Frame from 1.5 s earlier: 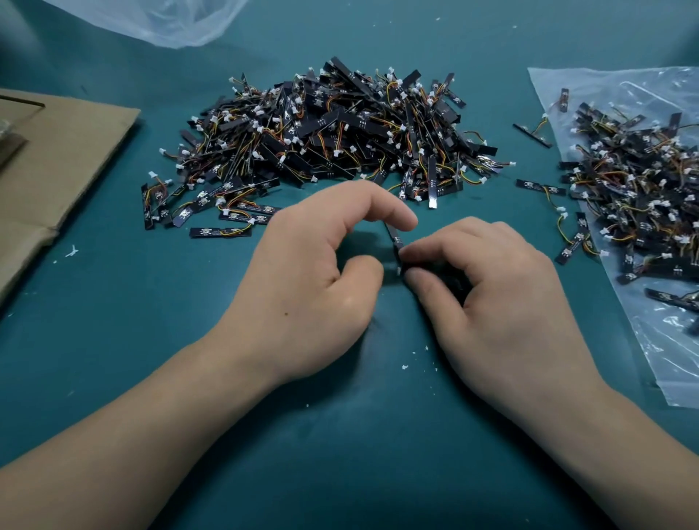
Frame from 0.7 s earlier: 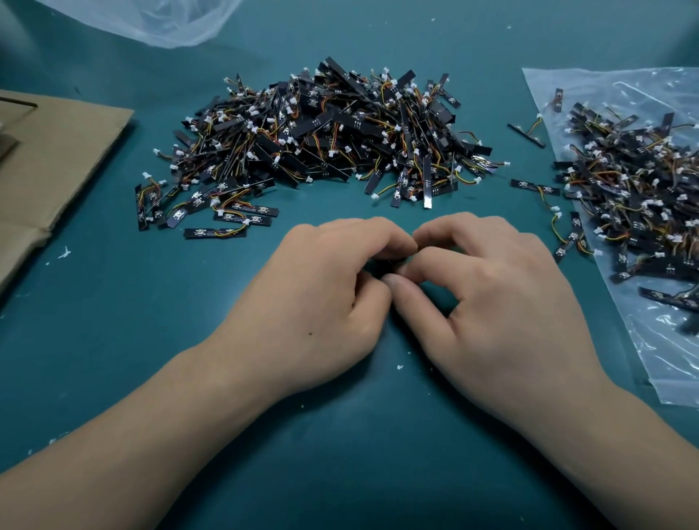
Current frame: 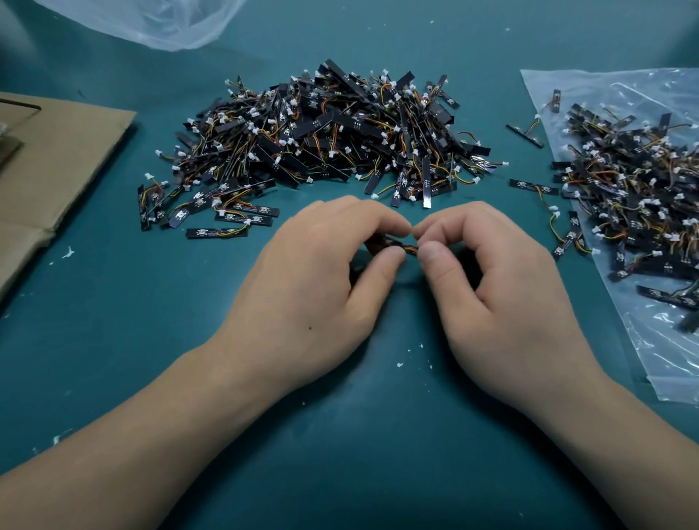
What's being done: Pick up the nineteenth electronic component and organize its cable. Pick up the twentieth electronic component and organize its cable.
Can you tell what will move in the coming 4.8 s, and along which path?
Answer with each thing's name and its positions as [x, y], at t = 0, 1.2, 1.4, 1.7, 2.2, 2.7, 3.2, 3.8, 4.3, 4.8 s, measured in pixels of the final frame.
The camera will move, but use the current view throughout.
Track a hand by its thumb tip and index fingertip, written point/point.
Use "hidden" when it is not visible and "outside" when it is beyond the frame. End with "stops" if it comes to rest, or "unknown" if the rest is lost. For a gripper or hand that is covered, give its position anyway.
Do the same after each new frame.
black circuit strip with cable: [400, 246] [409, 250] [410, 248] [410, 239] [417, 239] [414, 248] [414, 249] [414, 254] [410, 254] [426, 247]
left hand: [395, 248]/[403, 238] [395, 241]/[393, 258] [394, 241]/[394, 256] [391, 232]/[388, 252] [397, 239]/[393, 262] [397, 247]/[393, 265] [394, 242]/[390, 264] [394, 244]/[390, 264] [389, 244]/[386, 266] [382, 228]/[398, 210]
right hand: [427, 247]/[423, 256] [419, 253]/[422, 267] [421, 252]/[422, 264] [429, 241]/[431, 237] [438, 228]/[442, 248] [431, 240]/[428, 257] [429, 241]/[431, 259] [426, 246]/[431, 264] [420, 247]/[430, 269] [447, 254]/[472, 314]

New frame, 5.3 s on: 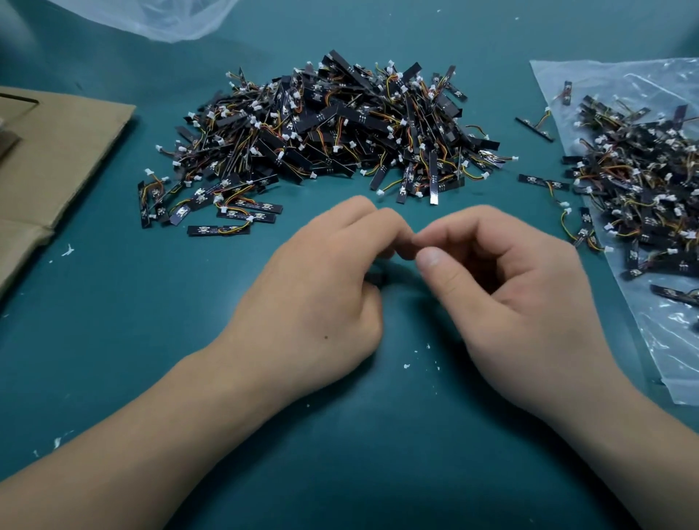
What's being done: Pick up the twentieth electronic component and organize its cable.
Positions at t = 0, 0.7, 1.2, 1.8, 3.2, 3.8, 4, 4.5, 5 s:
black circuit strip with cable: [430, 241] [423, 236] [425, 238] [424, 235] [422, 241] [413, 227] [414, 228] [418, 237] [417, 239]
left hand: [353, 281]/[408, 253] [405, 228]/[409, 240] [410, 240]/[407, 251] [409, 235]/[410, 248] [411, 236]/[407, 251] [403, 228]/[398, 240] [403, 225]/[399, 239] [402, 234]/[404, 244] [404, 237]/[403, 247]
right hand: [423, 257]/[415, 255] [448, 227]/[447, 249] [445, 228]/[441, 255] [447, 227]/[443, 252] [438, 235]/[444, 259] [427, 220]/[431, 245] [427, 221]/[431, 248] [432, 232]/[435, 254] [431, 238]/[433, 257]

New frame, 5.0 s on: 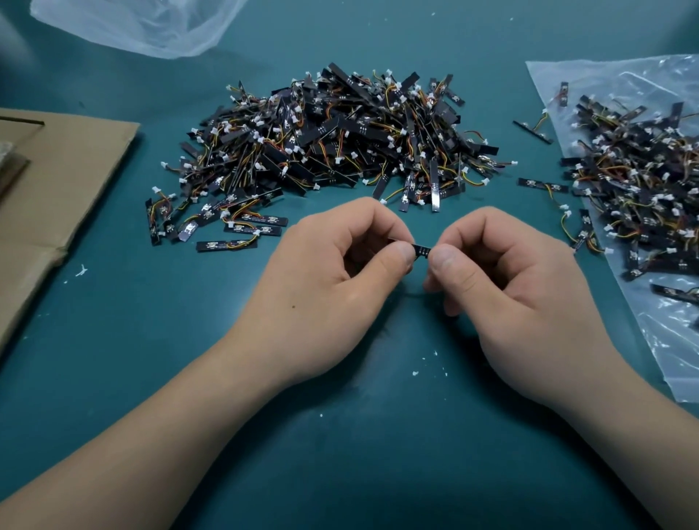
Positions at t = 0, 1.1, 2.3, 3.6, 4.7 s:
black circuit strip with cable: [226, 245] [226, 245] [226, 245] [226, 245] [343, 253]
left hand: [409, 250]/[408, 259] [411, 245]/[408, 256] [408, 244]/[409, 257] [367, 248]/[356, 202] [300, 264]/[310, 151]
right hand: [435, 250]/[438, 268] [438, 250]/[440, 267] [434, 253]/[437, 269] [452, 260]/[446, 242] [440, 271]/[427, 262]

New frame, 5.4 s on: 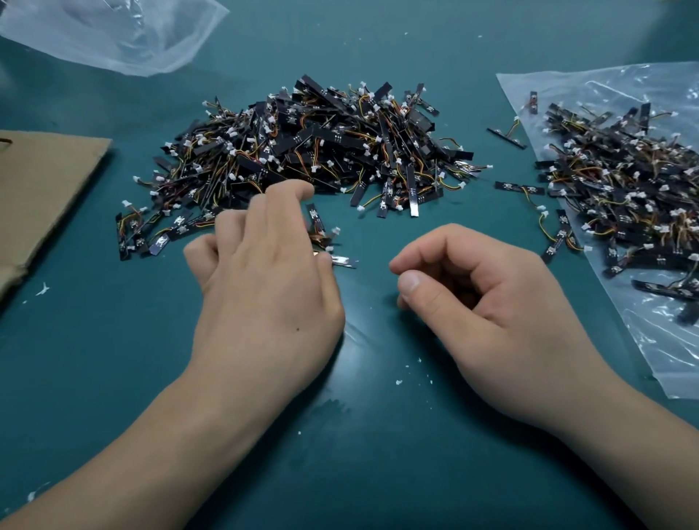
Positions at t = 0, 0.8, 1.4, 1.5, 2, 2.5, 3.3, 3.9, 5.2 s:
black circuit strip with cable: [336, 260] [353, 264] [401, 258] [404, 257] [421, 240] [413, 249] [406, 263] [410, 261] [408, 267]
left hand: [312, 254]/[308, 192] [339, 247]/[347, 254] [387, 251]/[389, 240] [390, 250]/[392, 240] [397, 254]/[382, 244] [398, 258]/[388, 271] [399, 269]/[390, 299] stops
right hand: [404, 281]/[399, 282] [404, 282]/[399, 286] [405, 269]/[399, 271] [407, 266]/[400, 269] [435, 245]/[428, 242] [428, 251]/[410, 265] [420, 262]/[407, 274] [423, 261]/[409, 275] [425, 264]/[413, 280]

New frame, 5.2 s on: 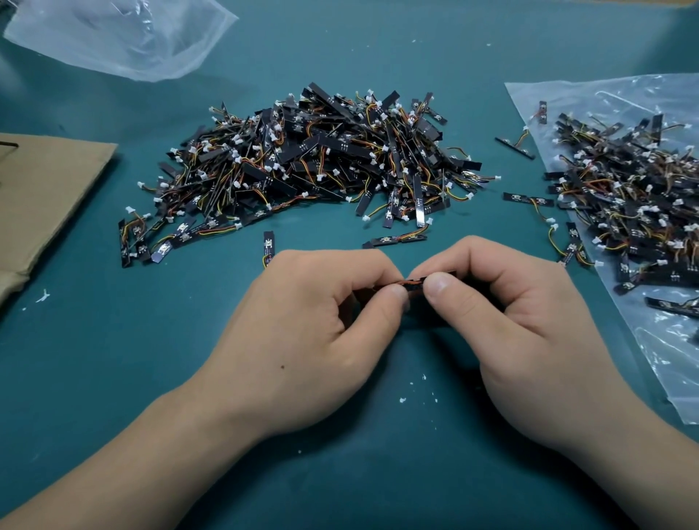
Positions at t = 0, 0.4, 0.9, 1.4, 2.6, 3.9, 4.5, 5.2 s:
black circuit strip with cable: [415, 283] [416, 281] [417, 284] [411, 295] [656, 141] hidden hidden hidden
black circuit strip with cable: hidden hidden hidden [389, 271] [389, 271] [409, 276] stops
left hand: [402, 284]/[399, 314] [405, 282]/[405, 304] [406, 287]/[404, 307] [392, 289]/[384, 325] [361, 268]/[392, 242] [398, 268]/[400, 287] [400, 264]/[391, 277] [403, 265]/[391, 283]
right hand: [432, 278]/[419, 294] [430, 275]/[418, 294] [432, 279]/[417, 289] [428, 288]/[421, 304] [480, 241]/[462, 219] [415, 283]/[411, 290] [421, 277]/[421, 273] [421, 282]/[419, 290]

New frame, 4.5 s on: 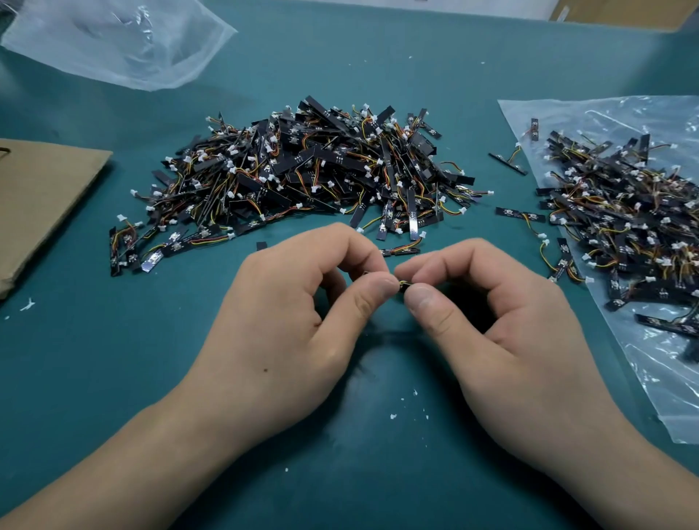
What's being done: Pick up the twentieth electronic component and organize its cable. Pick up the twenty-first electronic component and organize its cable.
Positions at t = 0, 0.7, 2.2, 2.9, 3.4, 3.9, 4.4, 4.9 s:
black circuit strip with cable: [403, 286] [405, 291] [405, 298] [404, 290] [403, 298] [469, 226] [497, 208] [497, 208]
black circuit strip with cable: [396, 251] [396, 251] [396, 251] [396, 251] [396, 251] [396, 251] [395, 251] [416, 273]
left hand: [392, 277]/[383, 290] [394, 278]/[382, 296] [396, 286]/[385, 305] [396, 283]/[386, 299] [395, 282]/[382, 293] [391, 276]/[401, 248] [392, 309]/[395, 283] [386, 305]/[399, 302]
right hand: [412, 291]/[413, 286] [412, 296]/[410, 303] [417, 304]/[410, 311] [413, 306]/[408, 300] [405, 306]/[414, 319] [470, 257]/[460, 314] [435, 288]/[423, 272] [426, 297]/[417, 242]

